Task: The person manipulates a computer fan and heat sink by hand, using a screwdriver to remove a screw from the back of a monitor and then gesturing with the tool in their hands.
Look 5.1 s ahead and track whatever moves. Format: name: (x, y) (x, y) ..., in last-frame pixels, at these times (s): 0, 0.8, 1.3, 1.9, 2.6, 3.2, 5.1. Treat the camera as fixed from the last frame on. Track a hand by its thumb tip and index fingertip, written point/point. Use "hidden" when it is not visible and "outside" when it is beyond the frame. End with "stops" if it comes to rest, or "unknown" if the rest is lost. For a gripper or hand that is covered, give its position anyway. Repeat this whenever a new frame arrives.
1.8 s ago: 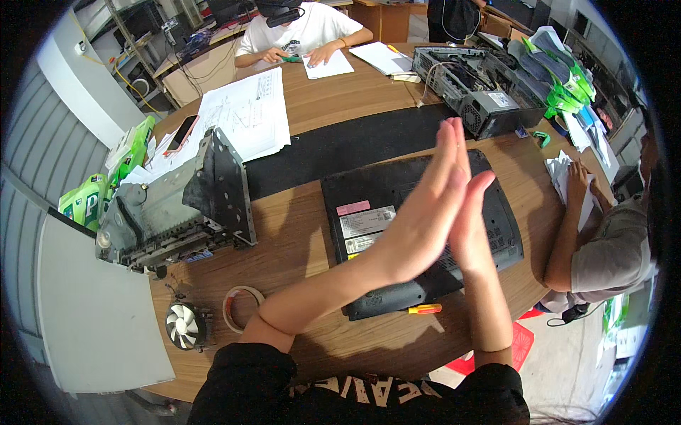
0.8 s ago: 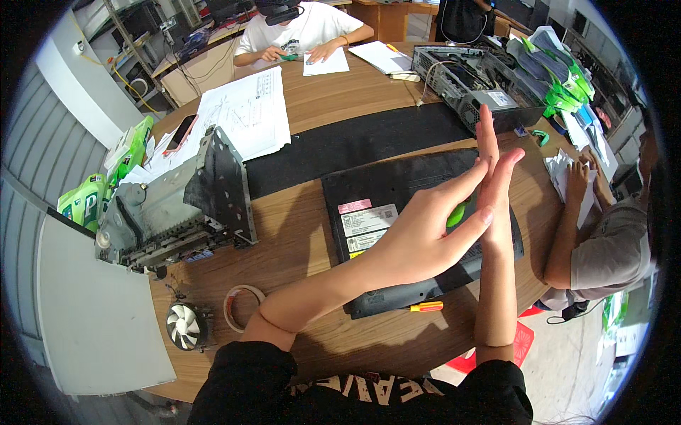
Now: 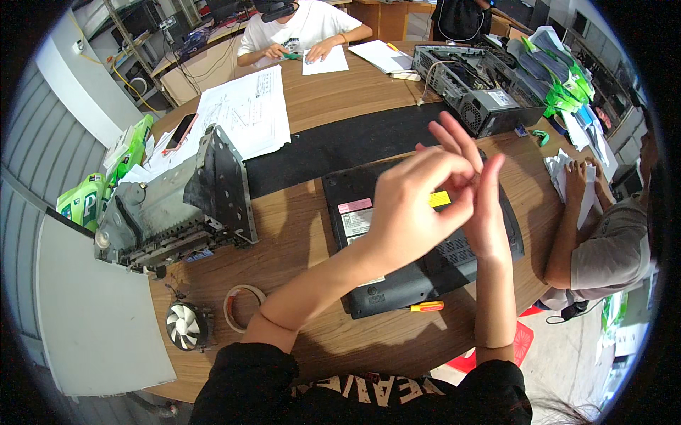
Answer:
green-handled screwdriver: hidden (431, 209) (485, 208) (545, 165) (510, 109) (472, 106) (507, 137)
left hand: (465, 190)/(467, 175) (436, 148)/(427, 117) (434, 141)/(418, 102) (482, 211)/(481, 219) (481, 201)/(474, 191) (463, 188)/(460, 176) (453, 181)/(449, 173)
right hand: (505, 154)/(443, 122) (429, 226)/(416, 201) (518, 193)/(479, 187) (568, 168)/(538, 127) (482, 171)/(473, 139) (461, 166)/(447, 151) (468, 147)/(465, 128)

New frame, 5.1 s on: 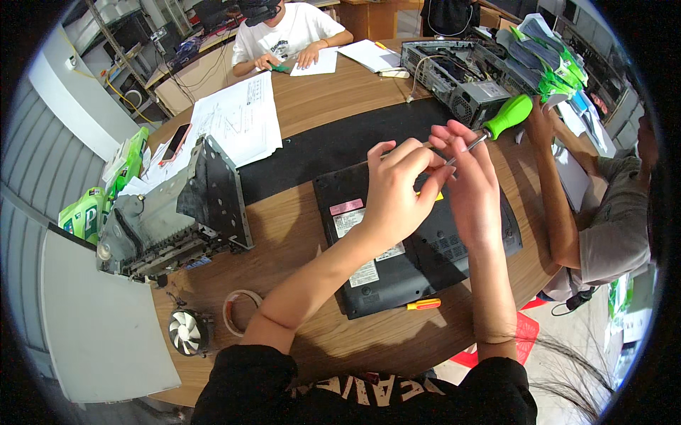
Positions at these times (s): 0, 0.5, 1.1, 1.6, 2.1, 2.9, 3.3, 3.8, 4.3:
green-handled screwdriver: (494, 127) (428, 121) (425, 187) (413, 145) (427, 138) (514, 152) (502, 162) (477, 166) (465, 143)
left hand: (441, 177)/(437, 168) (450, 187)/(448, 178) (448, 183)/(446, 165) (446, 188)/(434, 192) (432, 187)/(436, 172) (443, 167)/(454, 125) (450, 177)/(463, 123) (444, 174)/(448, 123) (451, 174)/(464, 171)
right hand: (453, 141)/(450, 122) (439, 151)/(434, 146) (430, 185)/(424, 161) (446, 157)/(448, 133) (426, 170)/(431, 135) (480, 138)/(474, 135) (467, 143)/(461, 141) (445, 152)/(452, 132) (446, 153)/(465, 115)

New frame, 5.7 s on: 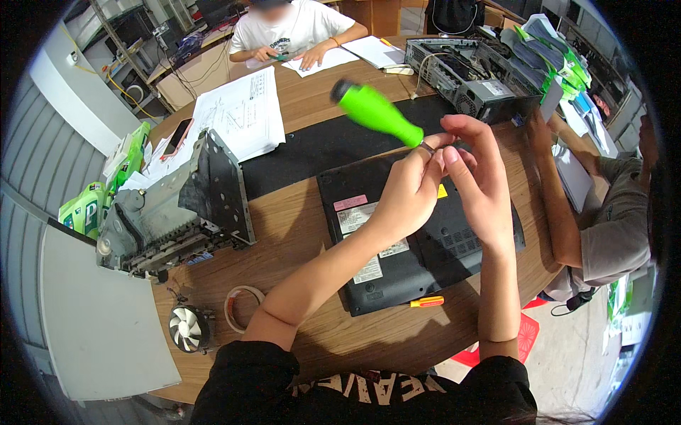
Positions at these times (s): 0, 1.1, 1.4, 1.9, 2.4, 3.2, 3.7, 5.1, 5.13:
green-handled screwdriver: (410, 134) (484, 161) (511, 158) (514, 163) (513, 152) (382, 64) (518, 170) (452, 124) (446, 128)
left hand: (446, 157)/(452, 145) (447, 169)/(455, 153) (451, 176)/(466, 164) (467, 205)/(482, 204) (467, 223)/(464, 201) (388, 108)/(389, 91) (438, 152)/(448, 140) (479, 209)/(480, 201) (479, 208)/(479, 199)
right hand: (446, 153)/(451, 123) (464, 148)/(451, 131) (524, 131)/(509, 107) (538, 133)/(505, 108) (493, 144)/(483, 115) (473, 150)/(479, 112) (462, 155)/(460, 140) (462, 167)/(460, 155) (460, 170)/(461, 156)

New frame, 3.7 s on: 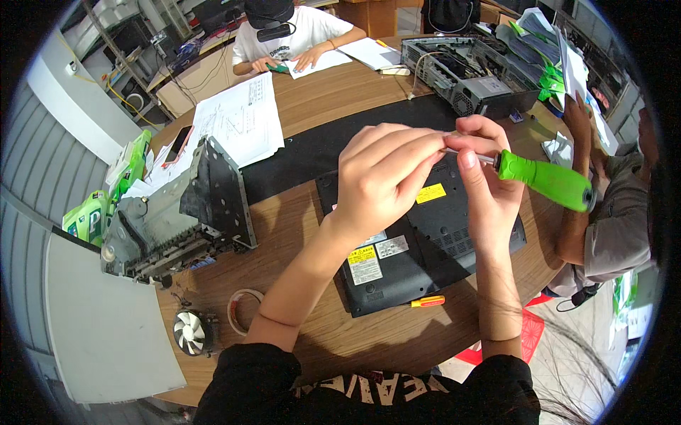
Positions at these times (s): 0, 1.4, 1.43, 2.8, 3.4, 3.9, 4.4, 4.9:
green-handled screwdriver: (511, 166) (443, 123) (438, 127) (443, 122) (455, 179) (477, 114) (380, 130) (475, 168)
left hand: (430, 152)/(439, 139) (474, 207)/(475, 199) (474, 206)/(474, 197) (467, 203)/(470, 183) (454, 182)/(459, 167) (467, 197)/(471, 190) (428, 147)/(441, 157) (420, 148)/(420, 144)
right hand: (454, 153)/(451, 138) (454, 166)/(452, 153) (452, 168)/(452, 155) (450, 161)/(442, 148) (450, 178)/(451, 159) (459, 140)/(450, 130) (451, 157)/(442, 134) (429, 183)/(427, 146)

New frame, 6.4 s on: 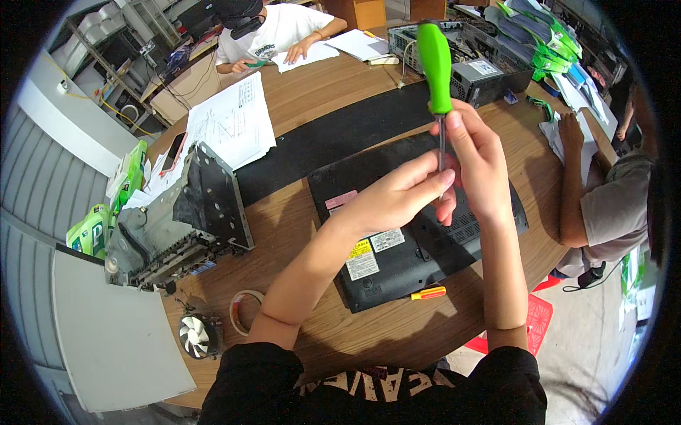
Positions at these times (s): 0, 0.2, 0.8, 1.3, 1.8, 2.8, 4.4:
green-handled screwdriver: (441, 102) (442, 98) (358, 184) (413, 122) (423, 153) (437, 80) hidden
left hand: (447, 167)/(456, 182) (446, 158)/(456, 165) (427, 149)/(430, 137) (410, 162)/(411, 156) (403, 152)/(411, 140) (424, 146)/(440, 157) (410, 137)/(421, 139)
right hand: (446, 119)/(431, 131) (442, 118)/(423, 112) (408, 176)/(405, 129) (407, 153)/(403, 145) (401, 173)/(400, 132) (441, 142)/(421, 126) unknown

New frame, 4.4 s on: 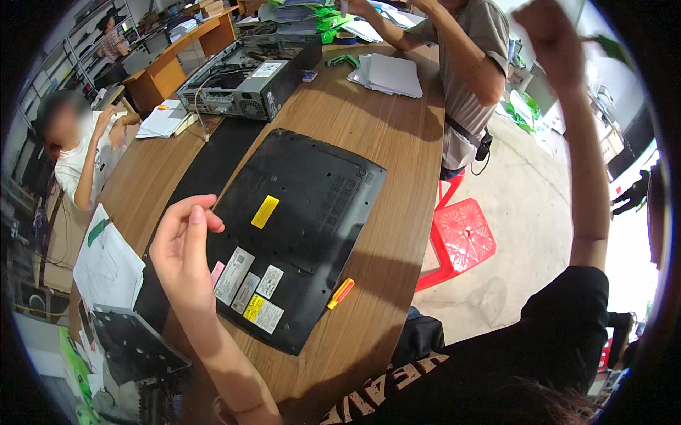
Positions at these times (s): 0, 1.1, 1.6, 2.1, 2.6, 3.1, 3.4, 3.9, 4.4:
green-handled screwdriver: hidden (245, 107) (302, 168) (308, 157) (312, 155) (304, 179) (290, 183) (285, 166) (292, 152)
left hand: (194, 208)/(208, 198) (221, 232)/(231, 223) (183, 248)/(205, 238) (194, 246)/(211, 238) (191, 247)/(208, 238) (186, 242)/(205, 243) (201, 247)/(196, 246) (204, 231)/(217, 231) (199, 227)/(218, 240)
right hand: outside (209, 102)/(211, 158) (235, 110)/(240, 201) (224, 116)/(246, 200) (205, 131)/(248, 201) (199, 157)/(227, 208) (178, 204)/(186, 180) (178, 208)/(187, 199) (224, 198)/(202, 146)

